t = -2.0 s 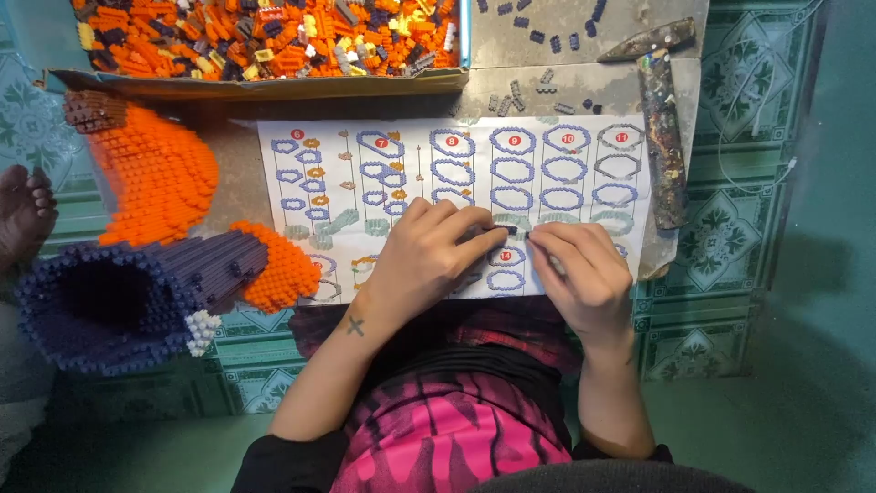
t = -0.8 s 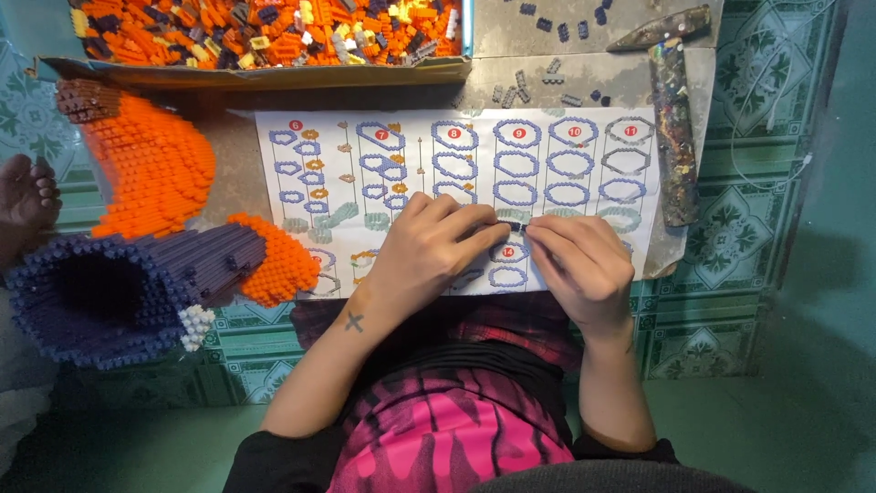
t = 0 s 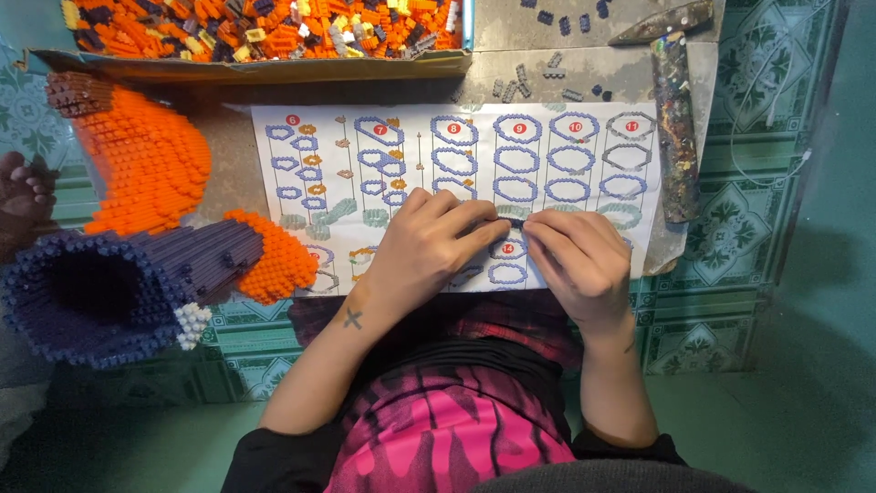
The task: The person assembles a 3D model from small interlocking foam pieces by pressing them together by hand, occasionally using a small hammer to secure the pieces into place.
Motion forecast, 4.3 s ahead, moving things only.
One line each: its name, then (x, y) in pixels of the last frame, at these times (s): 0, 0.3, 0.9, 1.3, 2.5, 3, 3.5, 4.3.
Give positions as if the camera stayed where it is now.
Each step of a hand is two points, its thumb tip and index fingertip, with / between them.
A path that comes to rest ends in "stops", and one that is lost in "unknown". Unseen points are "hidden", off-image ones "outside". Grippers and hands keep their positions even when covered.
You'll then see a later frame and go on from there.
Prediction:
strip of joined navy bricks: (509, 220) (510, 221) (509, 222) (507, 222) (514, 244) (509, 250) (510, 255) (514, 257)
left hand: (497, 225)/(504, 224) (496, 226)/(503, 224) (495, 226)/(502, 225) (495, 228)/(502, 224) (515, 251)/(526, 241) (505, 255)/(521, 243) (507, 261)/(520, 248) (509, 261)/(519, 249)
right hand: (531, 224)/(526, 223) (531, 223)/(525, 227) (527, 233)/(522, 227) (526, 230)/(524, 230) (544, 246)/(548, 238) (540, 258)/(543, 252) (536, 258)/(539, 253) (533, 260)/(534, 256)

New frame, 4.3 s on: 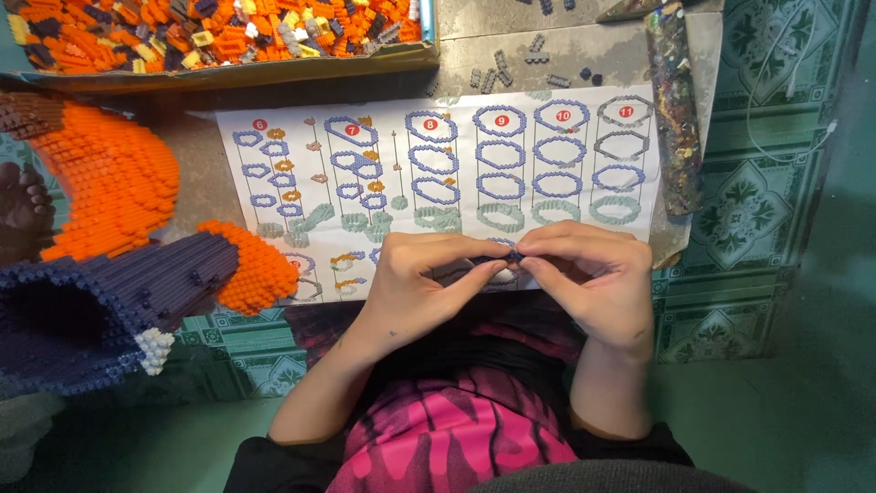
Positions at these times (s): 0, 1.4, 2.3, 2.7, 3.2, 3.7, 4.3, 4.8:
small paint-speckled hammer: (673, 93) (673, 93) (693, 84) (586, 255) (566, 260) (546, 263) (664, 183) (696, 58)
strip of joined navy bricks: (504, 256) (502, 255) (489, 214) (481, 214) stops
left hand: (498, 262)/(507, 250) (489, 262)/(504, 251) (467, 223)/(468, 213) (465, 223)/(466, 213) (466, 217)/(468, 217) (467, 218)/(466, 216) (464, 217)/(467, 204) (460, 212)/(469, 189)
right hand: (525, 257)/(525, 254) (519, 253)/(521, 247) (696, 151)/(740, 104) (614, 306)/(623, 263) (591, 299)/(591, 264) (573, 300)/(569, 266) (664, 243)/(694, 198) (662, 151)/(700, 78)

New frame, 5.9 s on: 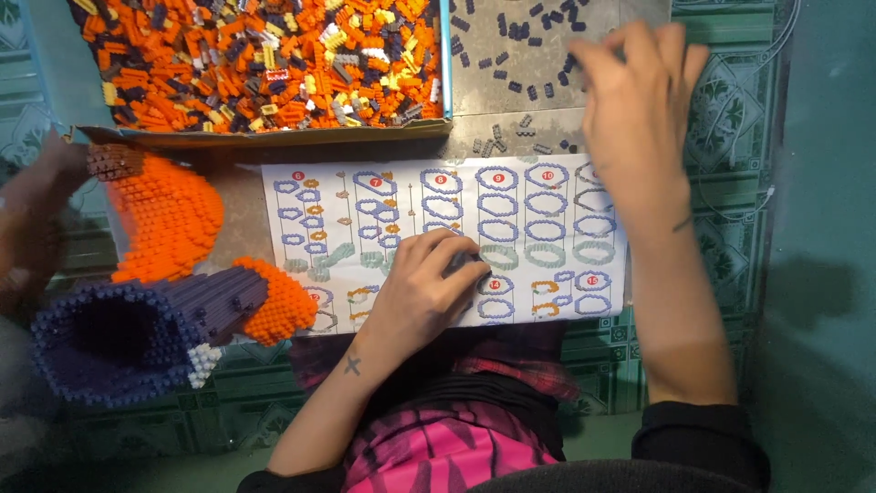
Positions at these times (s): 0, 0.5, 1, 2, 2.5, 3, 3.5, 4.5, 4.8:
small navy brick: (569, 63) (544, 165) (521, 255) (498, 267) (494, 265) (496, 263) (505, 263) hidden hidden
tiny dark brick: (564, 144) (564, 144) (564, 144) (564, 144) (564, 144) (564, 144) (559, 141) (514, 267) (513, 267)
right hand: (594, 74)/(573, 40) (573, 112)/(571, 97) (528, 256)/(525, 253) (507, 265)/(502, 264) (506, 266)/(502, 265) (507, 268)/(500, 266) (562, 144)/(564, 137) (518, 266)/(514, 268) (514, 266)/(515, 272)

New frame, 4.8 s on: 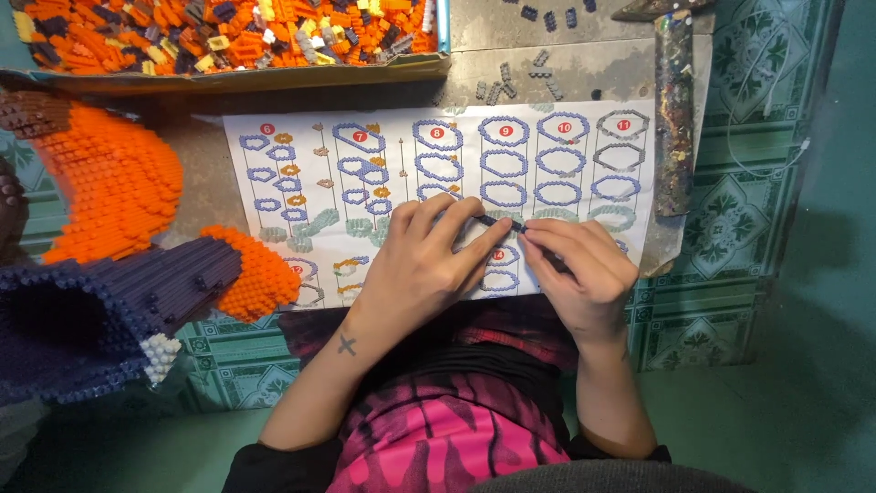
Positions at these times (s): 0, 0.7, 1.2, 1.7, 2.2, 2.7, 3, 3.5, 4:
left hand: (490, 250)/(506, 222) (489, 252)/(507, 224) (498, 247)/(511, 219) (476, 263)/(498, 210) (179, 306)/(202, 242) (282, 45)/(293, 57) (283, 60)/(293, 66) outside (318, 14)/(307, 38)
right hand: (524, 228)/(525, 234) (528, 229)/(525, 235) (528, 232)/(527, 232) (527, 248)/(527, 230) (513, 247)/(518, 231) (527, 255)/(524, 241) (529, 254)/(529, 241) (537, 254)/(534, 240) (543, 254)/(540, 240)

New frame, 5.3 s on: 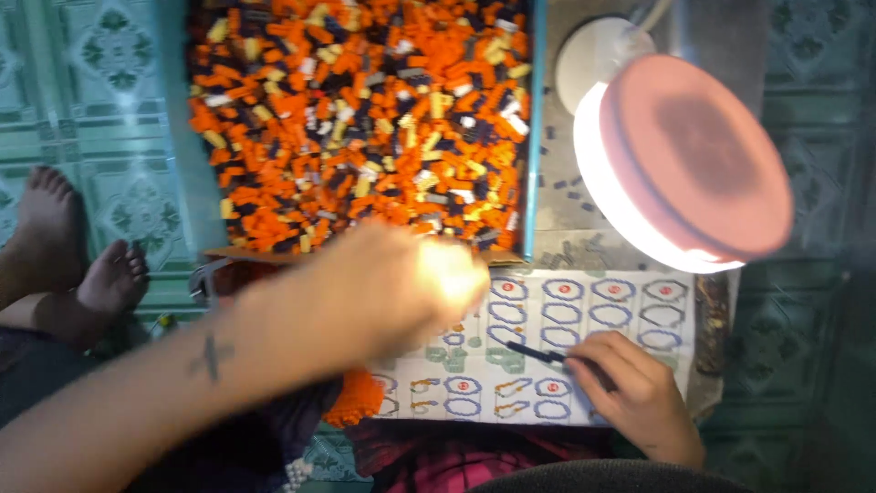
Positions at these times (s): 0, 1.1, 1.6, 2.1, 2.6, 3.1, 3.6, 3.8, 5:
tiny orange brick: hidden hidden (320, 113) (303, 112) (280, 118) (329, 146) (463, 341) hidden hidden
left hand: (448, 296)/(443, 294) (311, 171)/(312, 168) (301, 119)/(308, 113) (287, 113)/(292, 100) (265, 117)/(267, 106) (314, 149)/(315, 145) (444, 353)/(443, 333) (479, 385)/(470, 375) (316, 209)/(325, 171)
right hand: (576, 372)/(572, 354) (612, 339)/(608, 320) (618, 340)/(612, 324) (638, 358)/(630, 347) (629, 364)/(620, 352) (626, 365)/(616, 347) (529, 390)/(533, 333) (492, 404)/(481, 374) (625, 337)/(634, 319)

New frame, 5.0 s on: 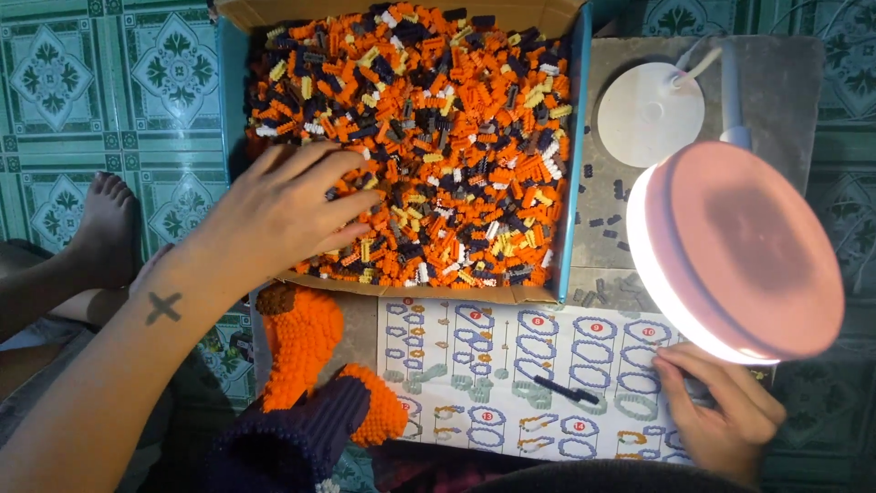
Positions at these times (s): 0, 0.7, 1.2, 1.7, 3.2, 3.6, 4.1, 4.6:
small green brick: hidden hidden hidden (341, 129) (341, 129) (346, 119) (352, 108) hidden
left hand: (359, 225)/(369, 189) (316, 177)/(359, 143) (511, 180)/(535, 85) (417, 255)/(440, 204) (487, 258)/(545, 253) (349, 121)/(356, 113) (333, 109)/(338, 93) (326, 140)/(325, 138)
right hand: (659, 370)/(669, 352) (655, 369)/(668, 352) (651, 360)/(663, 347) (645, 360)/(652, 346) (643, 360)/(654, 350) (646, 358)/(656, 346) (644, 356)/(657, 343) (714, 362)/(734, 364)

